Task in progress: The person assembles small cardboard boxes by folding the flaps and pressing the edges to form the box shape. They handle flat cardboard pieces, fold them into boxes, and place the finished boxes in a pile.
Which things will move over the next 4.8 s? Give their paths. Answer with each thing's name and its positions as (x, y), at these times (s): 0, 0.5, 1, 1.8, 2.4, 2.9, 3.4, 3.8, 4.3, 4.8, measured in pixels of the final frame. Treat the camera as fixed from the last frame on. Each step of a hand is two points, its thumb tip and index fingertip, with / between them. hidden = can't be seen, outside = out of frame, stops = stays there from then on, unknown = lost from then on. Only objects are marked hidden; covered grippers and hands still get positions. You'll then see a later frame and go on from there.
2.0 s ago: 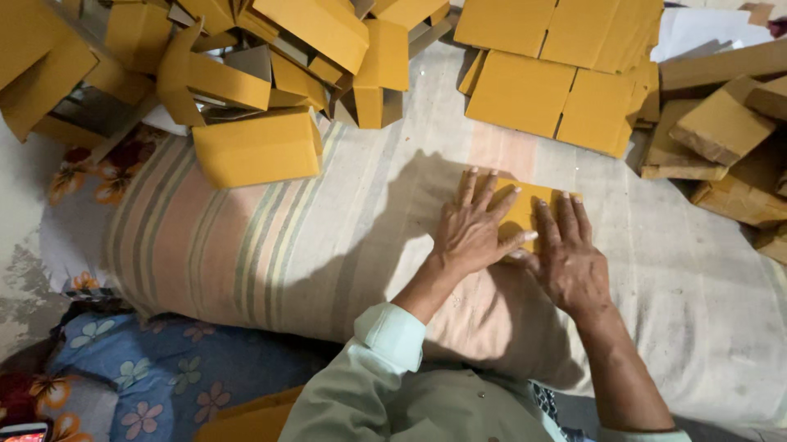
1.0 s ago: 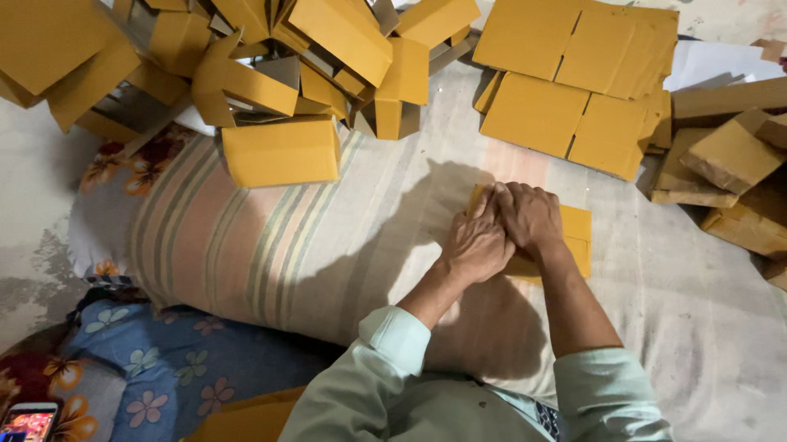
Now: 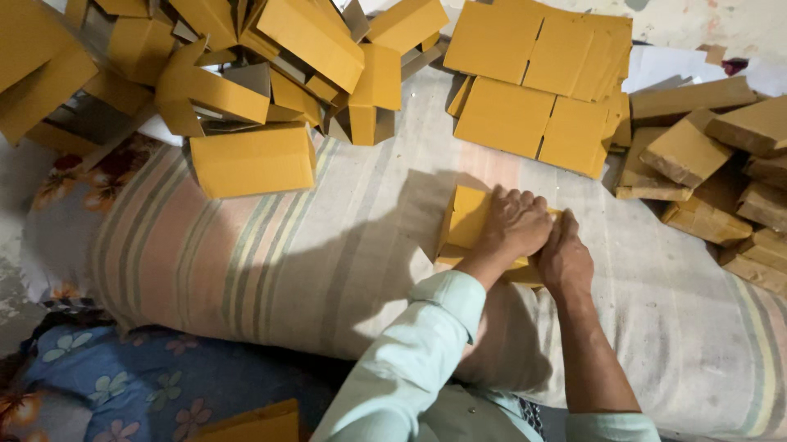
small yellow cardboard box: (502, 236) (506, 236) (501, 236) (497, 237) (494, 241) (498, 239) (495, 236) (492, 238) stops
left hand: (553, 215)/(536, 208) (492, 195)/(485, 192) (549, 220)/(538, 204) (477, 200)/(467, 193) (480, 203)/(476, 187) (474, 255)/(481, 220) (474, 277)/(477, 215) (483, 238)/(472, 207) (464, 221)/(461, 194) (451, 214)/(455, 189)
right hand: (538, 233)/(564, 206) (549, 227)/(571, 210) (544, 232)/(574, 213) (485, 202)/(496, 206) (534, 222)/(543, 208) (481, 256)/(495, 217) (494, 270)/(515, 223) (518, 250)/(534, 217) (519, 245)/(531, 223) (457, 208)/(466, 183)

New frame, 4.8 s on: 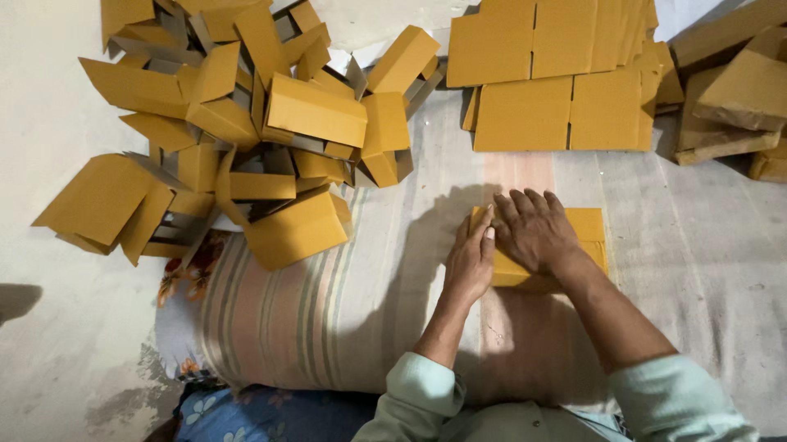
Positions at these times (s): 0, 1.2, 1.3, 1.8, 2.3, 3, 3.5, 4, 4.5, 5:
left hand: (490, 230)/(488, 204) (503, 210)/(494, 205) (510, 224)/(502, 201) (532, 298)/(523, 217) (514, 291)/(516, 214) (508, 291)/(515, 217) (507, 283)/(510, 218) (514, 242)/(502, 209) (537, 203)/(532, 206) (502, 199)/(495, 206)
right hand: (495, 222)/(501, 194) (555, 212)/(565, 213) (556, 214)/(567, 212) (536, 264)/(565, 209) (517, 282)/(544, 220) (542, 265)/(537, 226) (509, 263)/(527, 220) (514, 215)/(531, 192) (548, 214)/(559, 213) (550, 213)/(559, 213)

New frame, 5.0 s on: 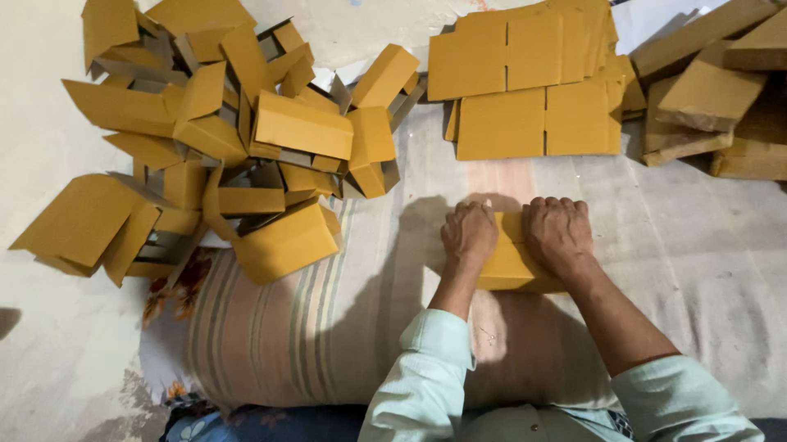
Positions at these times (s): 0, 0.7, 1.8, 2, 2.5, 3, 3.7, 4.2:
left hand: (487, 204)/(480, 212) (484, 202)/(479, 214) (489, 204)/(483, 216) (481, 200)/(479, 213) (492, 202)/(484, 216) (482, 202)/(479, 213) (532, 207)/(521, 213) (496, 217)/(499, 201)
right hand: (533, 217)/(542, 216) (529, 220)/(542, 216) (518, 207)/(534, 212) (490, 204)/(505, 213) (544, 205)/(559, 209) (504, 216)/(519, 225) (541, 213)/(553, 212) (548, 245)/(564, 203)

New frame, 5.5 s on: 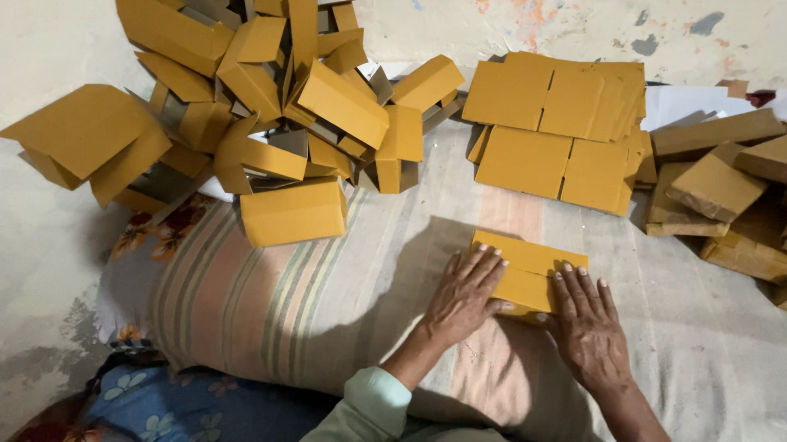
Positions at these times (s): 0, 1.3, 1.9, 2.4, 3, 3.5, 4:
left hand: (509, 306)/(502, 259) (514, 236)/(502, 240) (510, 241)/(507, 238) (520, 236)/(518, 237) (514, 226)/(505, 239) (520, 229)/(509, 240) (526, 237)/(514, 248)
right hand: (543, 315)/(558, 273) (531, 288)/(535, 261) (525, 238)/(534, 240) (558, 242)/(573, 257) (539, 241)/(549, 253) (543, 244)/(557, 253) (540, 240)/(554, 258)

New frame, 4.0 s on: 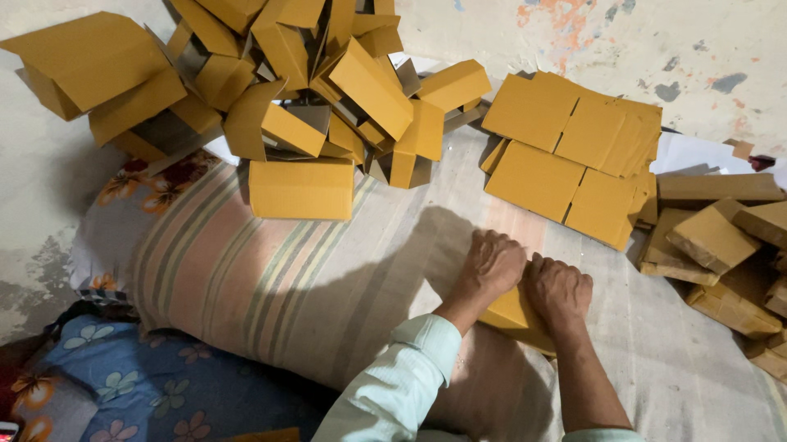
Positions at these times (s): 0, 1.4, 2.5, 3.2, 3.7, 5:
small yellow cardboard box: (524, 304) (521, 306) (516, 303) (524, 298) (525, 286) (523, 287)
left hand: (524, 254)/(509, 263) (520, 256)/(512, 262) (519, 255)/(505, 264) (513, 312)/(520, 265) (508, 320)/(519, 274) (494, 328)/(503, 277)
right hand: (536, 260)/(545, 279) (525, 266)/(534, 271) (531, 266)/(535, 270) (529, 335)/(567, 281) (524, 317)/(532, 276) (516, 317)/(527, 281)

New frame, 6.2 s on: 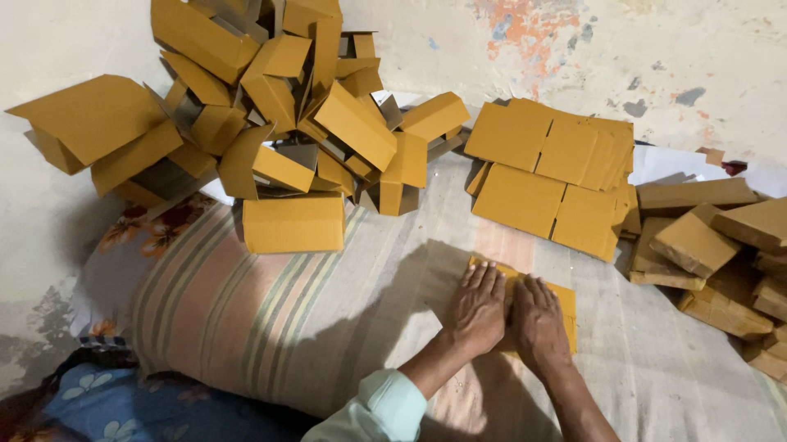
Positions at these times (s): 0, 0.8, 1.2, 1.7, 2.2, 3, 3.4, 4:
left hand: (508, 297)/(498, 270) (496, 278)/(496, 272) (509, 262)/(500, 267) (516, 274)/(505, 258) (502, 352)/(512, 283) (500, 349)/(507, 286) (503, 334)/(507, 289) (510, 298)/(500, 271)
right hand: (516, 304)/(522, 279) (508, 267)/(510, 263) (550, 282)/(555, 286) (522, 340)/(567, 297) (511, 356)/(558, 294) (513, 340)/(554, 293) (502, 321)/(522, 282) (520, 273)/(525, 276)

